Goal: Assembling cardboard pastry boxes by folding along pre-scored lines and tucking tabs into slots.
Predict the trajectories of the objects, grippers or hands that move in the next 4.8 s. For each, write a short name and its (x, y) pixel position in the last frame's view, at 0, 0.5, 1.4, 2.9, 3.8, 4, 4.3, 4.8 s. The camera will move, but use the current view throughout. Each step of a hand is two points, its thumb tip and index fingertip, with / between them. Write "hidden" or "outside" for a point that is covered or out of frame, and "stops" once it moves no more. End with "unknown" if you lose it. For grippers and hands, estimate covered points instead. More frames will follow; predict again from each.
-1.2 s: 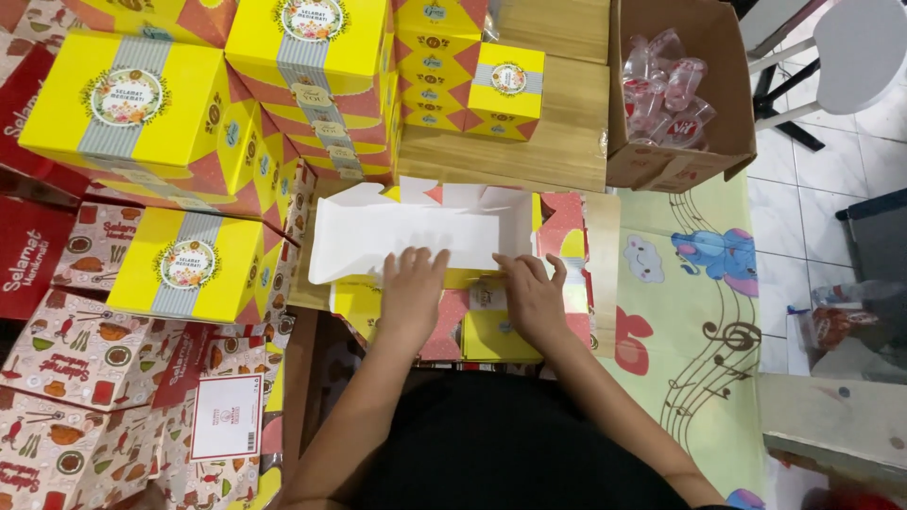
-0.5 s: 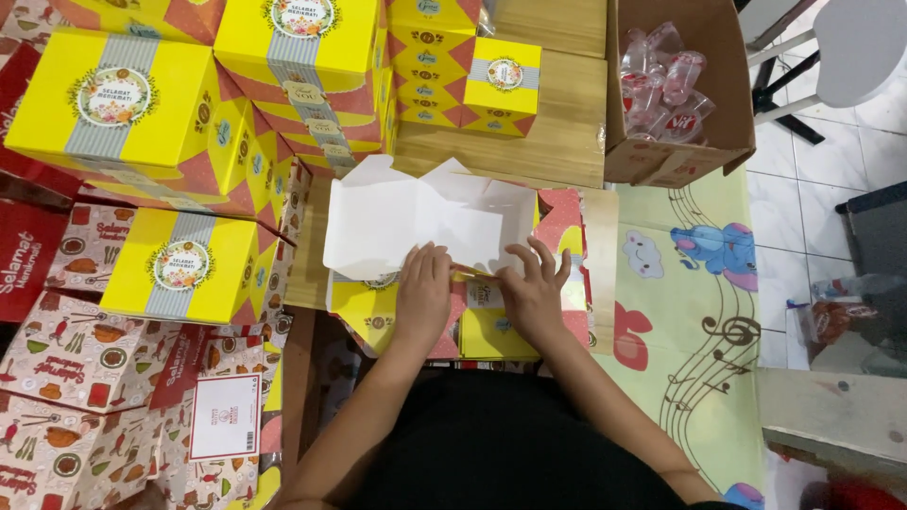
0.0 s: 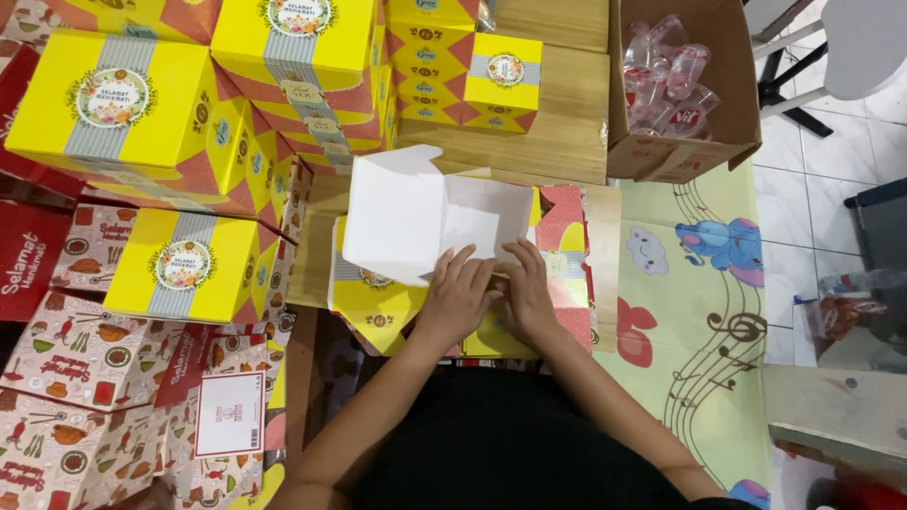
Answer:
yellow cardboard pastry box with white interior: (444, 224) (453, 227) (486, 226) (510, 222) (505, 223) (506, 222) (508, 221) (489, 239)
left hand: (503, 294)/(495, 263) (477, 298)/(486, 295) (502, 307)/(497, 280) (463, 271)/(476, 269) (445, 293)/(452, 289) (463, 280)/(463, 275) (479, 278)/(481, 267) (426, 238)/(406, 216)
right hand: (494, 284)/(495, 270) (576, 253)/(571, 232) (521, 292)/(518, 300) (500, 278)/(499, 266) (492, 276)/(504, 275) (491, 279)/(504, 280) (491, 282)/(489, 278) (526, 272)/(528, 254)

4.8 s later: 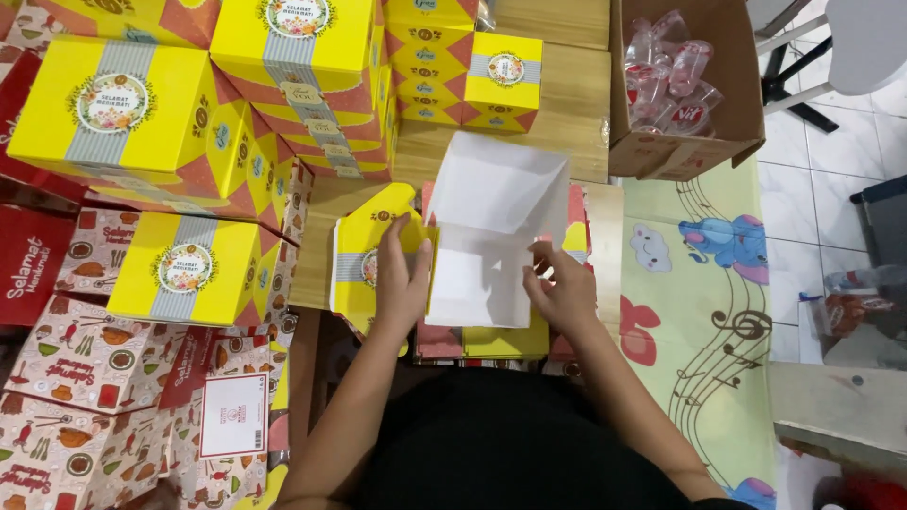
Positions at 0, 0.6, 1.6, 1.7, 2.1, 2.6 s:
yellow cardboard pastry box with white interior: (490, 238) (479, 239) (488, 263) (488, 262) stops
left hand: (427, 238)/(407, 215) (456, 239)/(421, 208) (431, 277)/(441, 229) (437, 279)/(443, 229) (445, 285)/(442, 229) (427, 283)/(440, 232)
right hand: (528, 270)/(530, 252) (509, 255)/(532, 211) (536, 270)/(528, 232) (531, 275)/(525, 236) (516, 289)/(522, 237) (523, 278)/(523, 229)

